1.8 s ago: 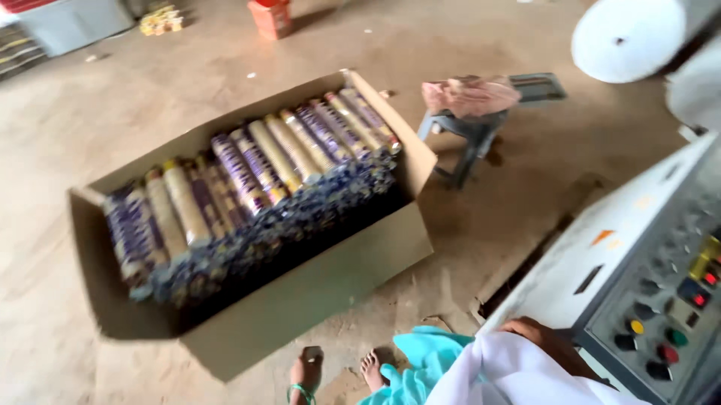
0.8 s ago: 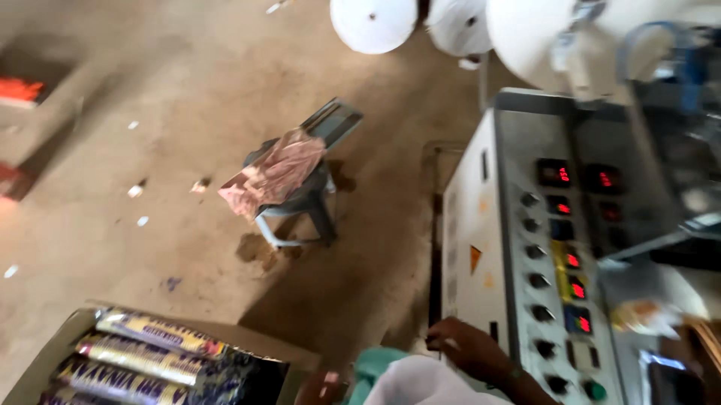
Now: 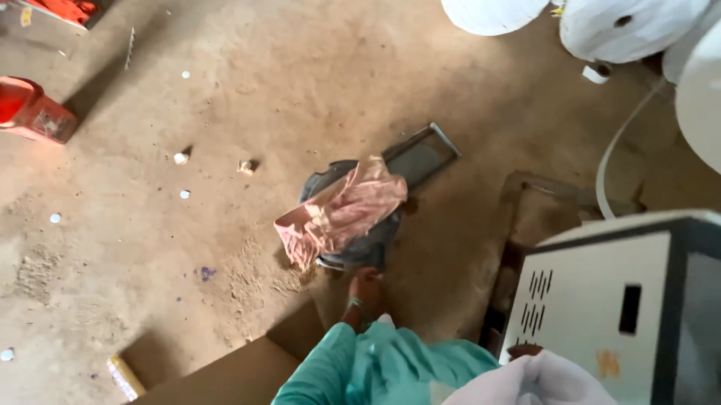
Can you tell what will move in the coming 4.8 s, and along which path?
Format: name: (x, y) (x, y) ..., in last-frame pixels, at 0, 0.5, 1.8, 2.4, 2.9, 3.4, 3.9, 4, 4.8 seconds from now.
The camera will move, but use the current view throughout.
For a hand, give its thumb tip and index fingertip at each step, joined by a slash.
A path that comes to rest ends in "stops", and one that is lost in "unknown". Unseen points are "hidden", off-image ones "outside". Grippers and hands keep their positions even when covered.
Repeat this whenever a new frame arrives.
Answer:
pink cloth: (341, 210) (331, 215) (312, 215) (315, 214) (316, 212) (360, 193) stops
stack of paper cup blanks with yellow print: hidden hidden (369, 193) (356, 195) (361, 191) (427, 230) (455, 233) (458, 216) (516, 184)
left hand: (379, 273)/(374, 267) (309, 237)/(280, 233) (366, 198)/(356, 201) (340, 211)/(342, 219) (356, 202)/(353, 206) (412, 220)/(393, 186) (440, 226)/(443, 211) (447, 216)/(444, 198) (508, 184)/(518, 157)
right hand: (507, 342)/(501, 331) (407, 209)/(407, 207) (373, 202)/(373, 182) (357, 212)/(365, 170) (357, 210)/(375, 172) (434, 241)/(423, 207) (487, 221)/(470, 223) (504, 205)/(475, 197) (531, 215)/(546, 170)

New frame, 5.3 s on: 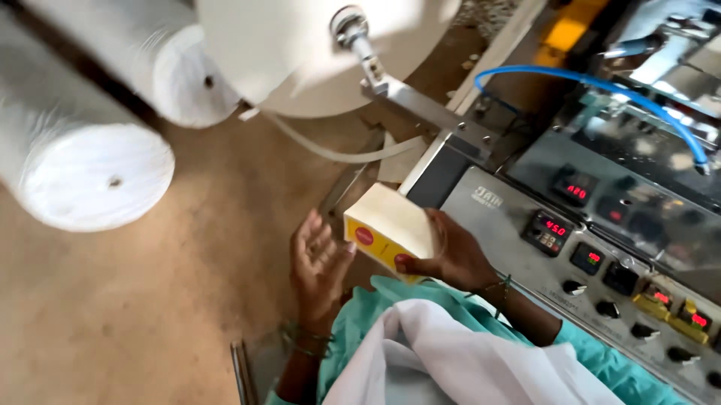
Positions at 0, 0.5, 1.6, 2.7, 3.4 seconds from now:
stack of paper cup blanks with yellow print: (390, 230) (390, 200) (444, 169) (451, 167) (451, 154)
left hand: (360, 255)/(331, 223) (380, 173)/(384, 173) (424, 143)/(417, 111) (430, 135)/(441, 122) (413, 206)/(421, 179)
right hand: (399, 270)/(419, 212) (386, 204)/(401, 160) (452, 159)/(463, 171) (474, 302)/(483, 298) (441, 223)/(465, 197)

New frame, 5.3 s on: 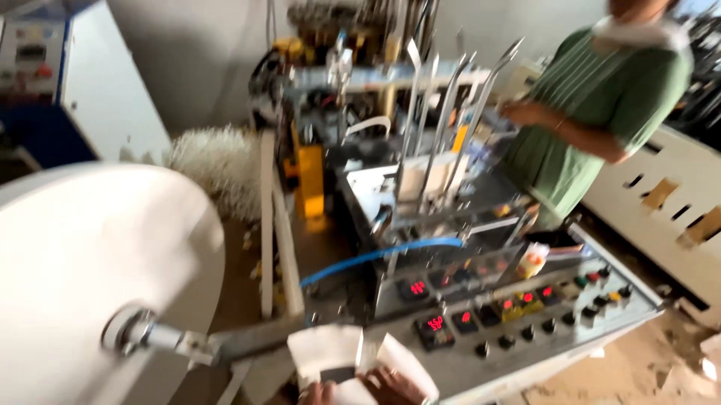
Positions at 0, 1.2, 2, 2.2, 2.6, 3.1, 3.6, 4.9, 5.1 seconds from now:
bunch of curved white paper cup blanks: (406, 362) (395, 356) (382, 360) (382, 360) (382, 360) (385, 362) (393, 367) stops
left hand: outside/(337, 381) (304, 339)/(306, 319) (320, 379)/(316, 354) outside/(335, 403) outside (302, 342)/(303, 330) (304, 368)/(302, 344) (303, 352)/(302, 333) (305, 350)/(305, 336)

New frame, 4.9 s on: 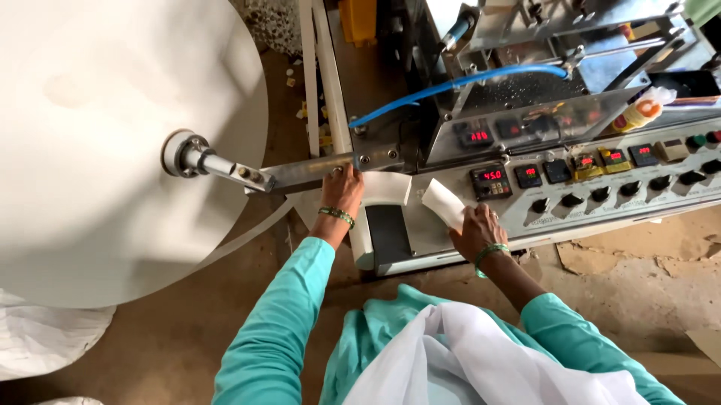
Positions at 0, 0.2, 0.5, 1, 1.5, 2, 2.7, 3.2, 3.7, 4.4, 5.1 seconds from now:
bunch of curved white paper cup blanks: (447, 206) (449, 211) (457, 213) (457, 213) (449, 206) (445, 203) (453, 206) (448, 205) (439, 202) (456, 209) (466, 220)
left hand: (354, 193)/(352, 174) (356, 191)/(355, 177) (367, 221)/(360, 195) (388, 262)/(386, 254) (354, 183)/(354, 170) (359, 203)/(353, 184) (389, 254)/(386, 245) (360, 190)/(347, 191) (363, 203)/(358, 181) (389, 258)/(385, 240) (448, 201)/(473, 186)
right hand: (451, 233)/(466, 213) (448, 237)/(469, 203) (411, 232)/(409, 189) (426, 268)/(416, 248) (453, 235)/(468, 216) (442, 232)/(462, 191) (426, 257)/(419, 243) (448, 230)/(467, 206) (431, 218)/(447, 187) (420, 267)/(413, 237) (455, 237)/(476, 210)

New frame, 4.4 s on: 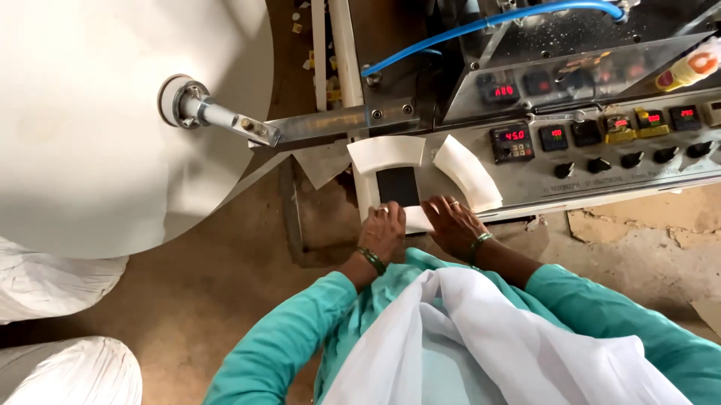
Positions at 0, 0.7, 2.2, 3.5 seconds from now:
bunch of curved white paper cup blanks: (469, 173) (478, 186) (418, 215) (295, 276)
left hand: (396, 223)/(393, 205) (460, 165)/(487, 149) (423, 240)/(407, 199) (279, 264)/(256, 220)
right hand: (428, 233)/(422, 202) (466, 203)/(489, 174) (419, 229)/(417, 191) (332, 283)/(320, 209)

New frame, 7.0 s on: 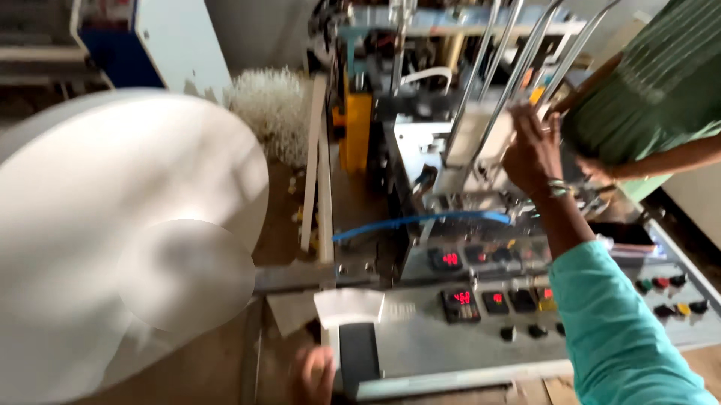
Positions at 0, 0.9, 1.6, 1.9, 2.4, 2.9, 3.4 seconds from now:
stack of paper cup blanks with yellow print: (349, 306) (360, 293) (365, 285) (365, 285) (372, 285) (361, 285) (361, 285)
bunch of curved white paper cup blanks: hidden hidden (392, 352) (402, 342) (431, 298) stops
left hand: (338, 386)/(331, 367) (348, 305)/(343, 286) (373, 353)/(372, 351) (377, 344)/(381, 331) (352, 297)/(351, 274) (376, 362)/(370, 335) (374, 341)/(381, 316)
right hand: (517, 146)/(511, 112) (376, 314)/(369, 278) (410, 362)/(397, 339) (417, 364)/(412, 346) (430, 326)/(449, 309) (402, 364)/(396, 329) (409, 356)/(407, 341)

